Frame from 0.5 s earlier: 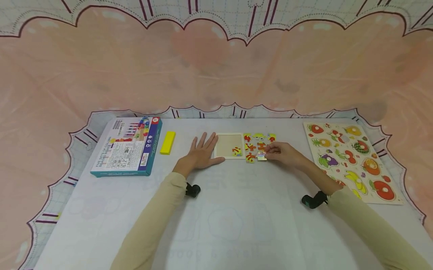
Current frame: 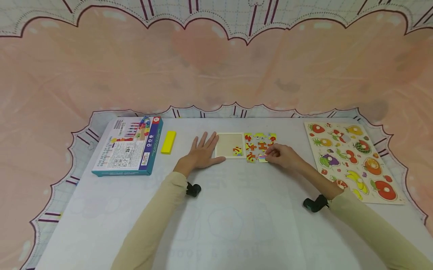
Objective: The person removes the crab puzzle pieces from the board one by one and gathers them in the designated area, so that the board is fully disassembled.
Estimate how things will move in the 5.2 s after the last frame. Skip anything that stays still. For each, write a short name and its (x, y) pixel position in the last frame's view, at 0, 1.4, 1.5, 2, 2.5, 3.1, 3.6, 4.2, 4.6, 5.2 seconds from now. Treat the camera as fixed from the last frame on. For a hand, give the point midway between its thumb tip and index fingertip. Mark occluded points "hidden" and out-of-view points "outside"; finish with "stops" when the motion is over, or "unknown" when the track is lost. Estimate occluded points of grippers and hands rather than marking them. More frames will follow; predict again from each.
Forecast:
yellow crab puzzle corner piece with red legs: (237, 151) (237, 151) (237, 151) (238, 150) (238, 150) (238, 150) (240, 151) (279, 156) stops
right hand: (262, 156) (230, 148) (229, 149) (230, 151) (230, 152) (230, 151) (233, 148) (273, 152) (270, 154) (270, 156)

